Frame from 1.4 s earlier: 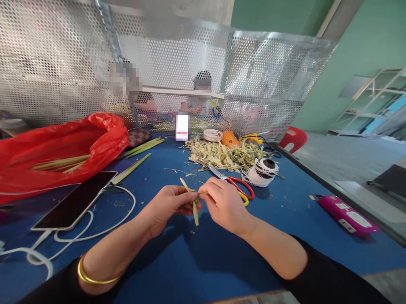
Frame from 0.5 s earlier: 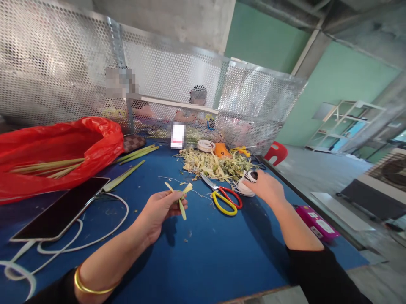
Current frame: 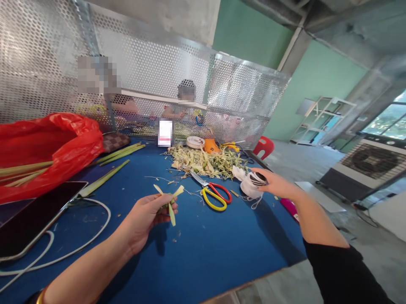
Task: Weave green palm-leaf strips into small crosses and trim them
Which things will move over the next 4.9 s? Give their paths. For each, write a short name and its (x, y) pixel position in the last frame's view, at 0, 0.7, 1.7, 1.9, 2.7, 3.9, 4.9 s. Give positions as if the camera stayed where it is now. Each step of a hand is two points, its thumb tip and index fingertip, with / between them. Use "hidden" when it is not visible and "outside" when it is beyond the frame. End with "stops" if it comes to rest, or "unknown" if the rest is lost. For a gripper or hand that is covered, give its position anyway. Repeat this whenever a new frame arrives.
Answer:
woven palm-leaf cross: (169, 200) (171, 202) (210, 210) (216, 214) (177, 204) (169, 202) (167, 198)
spool of white ribbon: (253, 185) (251, 182) (250, 193) (250, 193) (260, 203) (260, 203) (258, 188)
crumpled white ribbon scrap: (239, 172) (237, 171) (195, 134) stops
thin white string: hidden hidden hidden (211, 247) (191, 225) (180, 224) (177, 220)
left hand: (177, 195)/(176, 202) (179, 198)/(179, 205) (214, 205)/(220, 210) (220, 207)/(225, 212) (185, 199)/(184, 203) (175, 196)/(175, 200) (174, 194)/(173, 198)
right hand: (259, 187)/(250, 171) (248, 191)/(243, 195) (224, 228)/(219, 229) (222, 246)/(217, 247) (267, 203)/(250, 188) (261, 200)/(259, 188) (237, 196)/(238, 198)

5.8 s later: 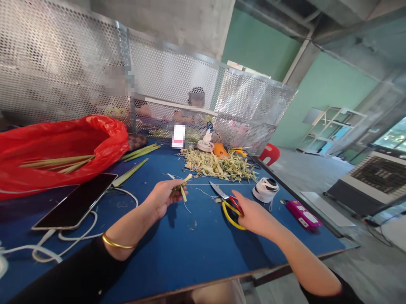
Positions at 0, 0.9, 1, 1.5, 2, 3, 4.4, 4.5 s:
woven palm-leaf cross: (180, 186) (181, 187) (182, 186) (179, 185) (186, 192) (192, 194) (190, 188) (190, 189)
red and yellow scissors: (228, 203) (231, 211) (229, 206) (227, 195) (230, 190) stops
thin white string: (187, 206) (194, 187) (194, 186) (191, 189) hidden hidden (193, 195) (194, 195)
left hand: (185, 181)/(185, 185) (185, 181)/(186, 185) (186, 182)/(186, 185) (185, 182)/(184, 186) (192, 187)/(194, 194) (195, 191)/(195, 196) (193, 187)/(194, 192) (194, 188)/(194, 192)
right hand: (243, 217)/(232, 193) (239, 203)/(227, 212) (232, 198)/(225, 208) (227, 200)/(227, 193) (194, 197)/(188, 187) (210, 185)/(207, 191) (197, 202)/(195, 208) (196, 205)/(195, 211)

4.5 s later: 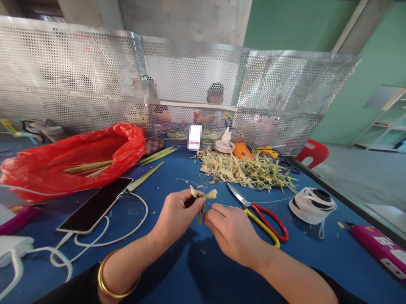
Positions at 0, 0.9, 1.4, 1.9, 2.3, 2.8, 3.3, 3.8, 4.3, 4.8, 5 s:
woven palm-leaf cross: (201, 199) (211, 215) (204, 202) (203, 204) (203, 207) (210, 224) (206, 204) (201, 205) (208, 211) (201, 206) (200, 207)
thin white string: (207, 208) (217, 210) (208, 211) (208, 211) (209, 210) (210, 210) hidden hidden hidden hidden hidden
left hand: (205, 199)/(207, 204) (219, 216)/(219, 220) (210, 203)/(210, 204) (211, 204)/(210, 205) (212, 209)/(210, 210) (218, 233)/(216, 229) (216, 210)/(213, 205) (206, 209)/(204, 208) (219, 219)/(210, 214) (207, 208)/(203, 209) (202, 209)/(201, 209)
right hand: (209, 222)/(207, 228) (215, 201)/(218, 209) (210, 216)/(213, 223) (208, 224)/(212, 235) (209, 233)/(211, 245) (219, 201)/(218, 213) (219, 197)/(221, 200) (213, 211)/(211, 223) (221, 197)/(225, 202) (213, 209)/(213, 220) (215, 208)/(212, 218)

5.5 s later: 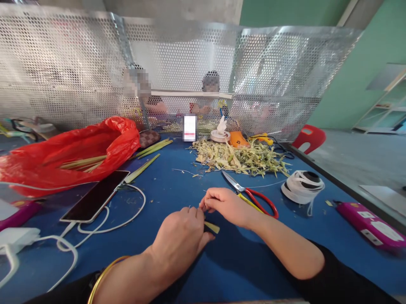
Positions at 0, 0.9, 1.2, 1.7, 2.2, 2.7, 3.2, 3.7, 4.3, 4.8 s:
woven palm-leaf cross: (206, 224) (194, 226) (194, 224) (194, 225) (199, 224) (196, 217) (196, 215) (193, 213) (195, 208) (194, 208)
left hand: (208, 230)/(202, 221) (201, 206)/(194, 220) (200, 206)/(199, 211) (202, 215)/(201, 217) (201, 212)/(200, 213) (200, 206)/(197, 205) (194, 206)/(198, 207) (195, 199)/(197, 204) (193, 198)/(195, 202) (190, 193)/(191, 197)
right hand: (206, 202)/(204, 209) (202, 208)/(200, 216) (204, 207)/(204, 215) (204, 194)/(199, 195) (203, 210)/(201, 213) (203, 211)/(205, 216) (204, 204)/(196, 201) (201, 205)/(194, 201) (205, 201)/(204, 205) (216, 209)/(212, 212)

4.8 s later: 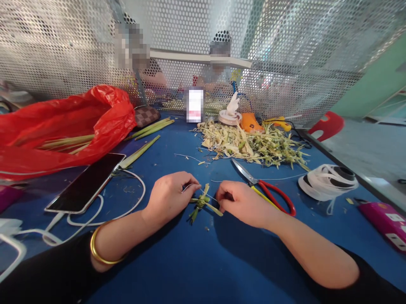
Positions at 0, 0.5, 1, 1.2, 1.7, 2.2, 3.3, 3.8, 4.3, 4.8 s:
woven palm-leaf cross: (201, 201) (198, 199) (198, 199) (198, 198) (199, 197) (199, 196) (199, 206) (193, 209) (195, 212) (196, 209)
left hand: (196, 184)/(198, 188) (193, 184)/(193, 189) (194, 184)/(193, 189) (194, 185)/(193, 189) (190, 185)/(190, 190) (191, 185)/(189, 190) (207, 189)/(198, 195) (208, 191)/(202, 195) (209, 201)/(206, 203) (208, 191)/(203, 192)
right hand: (226, 204)/(222, 207) (216, 200)/(211, 193) (219, 194)/(219, 199) (215, 192)/(214, 191) (218, 195)/(219, 200) (215, 192)/(219, 200) (210, 198)/(216, 206) (208, 196)/(214, 203) (212, 188)/(206, 179) (210, 194)/(211, 199)

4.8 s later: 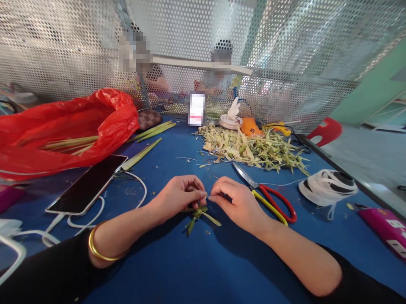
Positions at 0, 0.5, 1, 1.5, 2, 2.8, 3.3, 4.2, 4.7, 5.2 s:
woven palm-leaf cross: (198, 212) (199, 211) (199, 211) (201, 206) (203, 204) (203, 198) (201, 200) (203, 207) stops
thin white string: (207, 198) (206, 199) (205, 197) (208, 199) (208, 195) (212, 195) (211, 194) (194, 196) stops
left hand: (210, 194)/(204, 195) (207, 199)/(206, 198) (199, 197)/(205, 199) (203, 194)/(205, 196) (202, 193)/(203, 195) (195, 182)/(194, 187) (201, 175)/(197, 183) (119, 172)/(123, 169) (117, 174)/(100, 176) (145, 178)/(138, 170)
right hand: (211, 197)/(213, 203) (214, 193)/(208, 192) (208, 199)/(203, 198) (208, 199)/(203, 198) (211, 195)/(211, 201) (224, 198)/(225, 203) (222, 190)/(226, 196) (214, 201)/(217, 205) stops

